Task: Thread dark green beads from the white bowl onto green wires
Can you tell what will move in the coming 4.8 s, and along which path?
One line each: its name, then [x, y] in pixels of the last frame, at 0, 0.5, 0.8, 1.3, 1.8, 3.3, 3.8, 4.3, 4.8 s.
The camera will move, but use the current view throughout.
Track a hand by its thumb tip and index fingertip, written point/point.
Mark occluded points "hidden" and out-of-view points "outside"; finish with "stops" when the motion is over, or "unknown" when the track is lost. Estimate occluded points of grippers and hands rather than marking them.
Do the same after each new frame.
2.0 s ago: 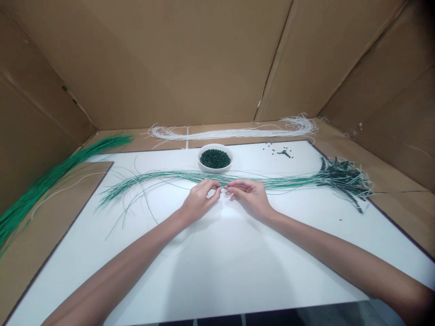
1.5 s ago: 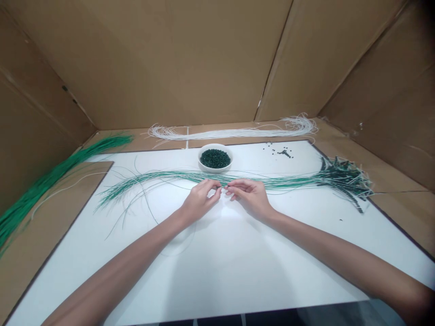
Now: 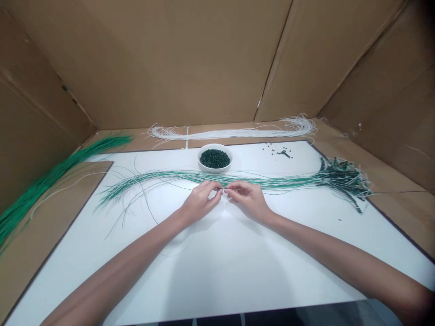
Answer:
thin green wire with beads: [171, 239] [170, 240] [170, 241] [170, 240] [170, 242] [163, 252] [164, 252] [168, 242] [163, 251]
dark green bead: hidden hidden hidden hidden hidden hidden [221, 167] [226, 182] [224, 184]
left hand: [220, 192]/[223, 190] [220, 192]/[223, 190] [220, 192]/[223, 191] [220, 192]/[223, 190] [221, 194]/[224, 188] [212, 183]/[214, 185] [212, 183]/[215, 184] [217, 187]/[218, 187] [217, 188]/[219, 188]
right hand: [227, 192]/[225, 190] [228, 190]/[227, 189] [229, 190]/[227, 189] [229, 190]/[226, 188] [227, 191]/[225, 191] [217, 162]/[216, 161] [223, 170]/[220, 170] [230, 181]/[225, 183] [228, 184]/[225, 190]

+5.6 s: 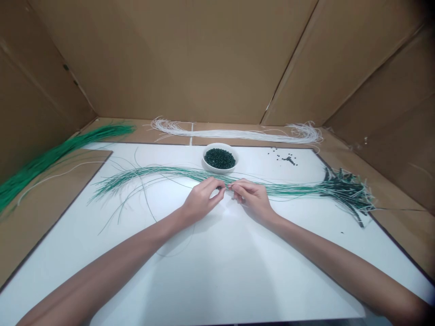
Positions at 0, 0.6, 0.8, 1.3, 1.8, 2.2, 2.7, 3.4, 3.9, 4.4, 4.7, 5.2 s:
thin green wire with beads: [160, 254] [162, 255] [162, 254] [162, 254] [162, 255] [162, 255] [162, 255] [162, 255] [163, 255] [168, 230] [167, 234] [168, 233]
left hand: [223, 191]/[226, 191] [224, 193]/[226, 193] [224, 193]/[227, 193] [224, 194]/[227, 195] [224, 194]/[228, 194] [225, 196]/[229, 195] [225, 196]/[229, 195] [225, 196]/[232, 193] [225, 194]/[229, 192] [222, 175]/[226, 183] [225, 179]/[229, 187] [225, 180]/[228, 187]
right hand: [233, 187]/[229, 190] [232, 195]/[227, 194] [234, 194]/[228, 192] [237, 194]/[232, 190] [237, 194]/[232, 190] [236, 197]/[229, 191] [236, 196]/[230, 191] stops

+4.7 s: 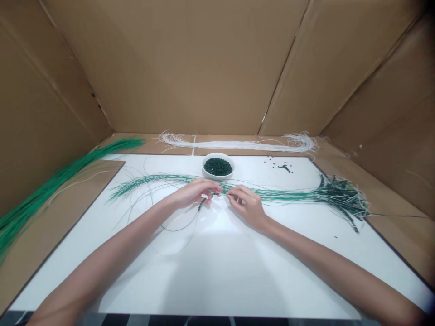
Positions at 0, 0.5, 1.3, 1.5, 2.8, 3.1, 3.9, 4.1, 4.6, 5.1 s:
thin green wire with beads: [169, 230] [169, 230] [171, 227] [170, 226] [171, 230] [171, 231] [167, 240] [165, 245] [164, 249] [164, 251]
left hand: [219, 184]/[223, 191] [219, 184]/[223, 191] [201, 200]/[222, 189] [202, 200]/[222, 188] [221, 197]/[223, 194] [218, 200]/[218, 199] [219, 192]/[221, 193] [220, 194]/[221, 195] stops

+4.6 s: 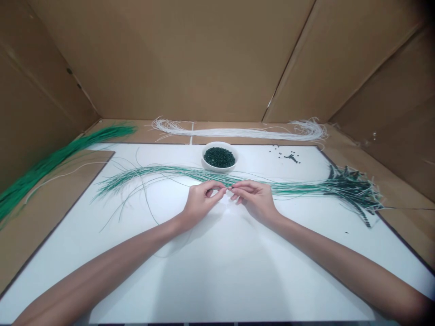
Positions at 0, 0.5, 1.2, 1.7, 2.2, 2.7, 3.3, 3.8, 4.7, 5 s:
right hand: [234, 191]/[232, 187] [233, 191]/[232, 188] [232, 193]/[231, 190] [233, 193]/[232, 191] [232, 193]/[232, 193] [231, 194]/[230, 196] [210, 153]/[205, 154] [215, 143]/[214, 147] [221, 143]/[222, 146] [224, 143]/[224, 146]

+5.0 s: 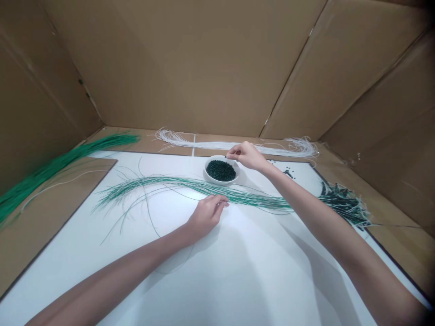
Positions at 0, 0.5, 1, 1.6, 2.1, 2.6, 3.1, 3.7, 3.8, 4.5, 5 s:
thin green wire with beads: [164, 268] [163, 269] [164, 269] [162, 241] stops
dark green bead: [226, 156] [227, 158] [268, 160] hidden hidden hidden hidden hidden hidden hidden hidden
right hand: [227, 157]/[227, 160] [228, 160]/[227, 162] [270, 161]/[270, 162] [219, 165]/[215, 166] [220, 166]/[216, 165] [217, 164]/[216, 165] [221, 163]/[218, 164] [226, 164]/[223, 169] [227, 164]/[223, 168] [223, 174]/[221, 176] [228, 167]/[227, 171]

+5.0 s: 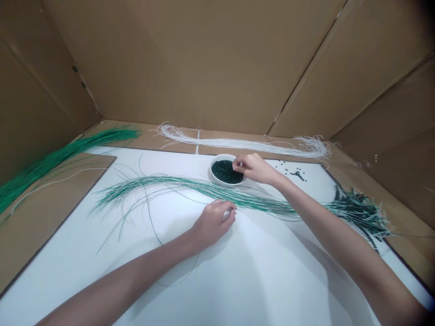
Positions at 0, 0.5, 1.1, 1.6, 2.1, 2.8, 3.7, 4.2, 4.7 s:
thin green wire with beads: [163, 246] [163, 247] [165, 273] [165, 278] [163, 275] [165, 271] [165, 280] stops
dark green bead: [235, 164] [297, 163] hidden hidden hidden hidden hidden hidden hidden
left hand: [232, 211]/[237, 213] [234, 213]/[237, 214] [227, 201]/[231, 208] [221, 196]/[230, 203] [228, 203]/[231, 204] [237, 209]/[237, 212] [238, 209]/[238, 212] [238, 211]/[239, 212] [239, 216]/[244, 215]
right hand: [236, 168]/[234, 172] [296, 163]/[298, 171] [225, 176]/[222, 175] [229, 167]/[223, 168] [246, 211]/[243, 208] [251, 210]/[247, 204] [247, 213]/[245, 209] [247, 215]/[245, 209] [247, 217]/[244, 212]

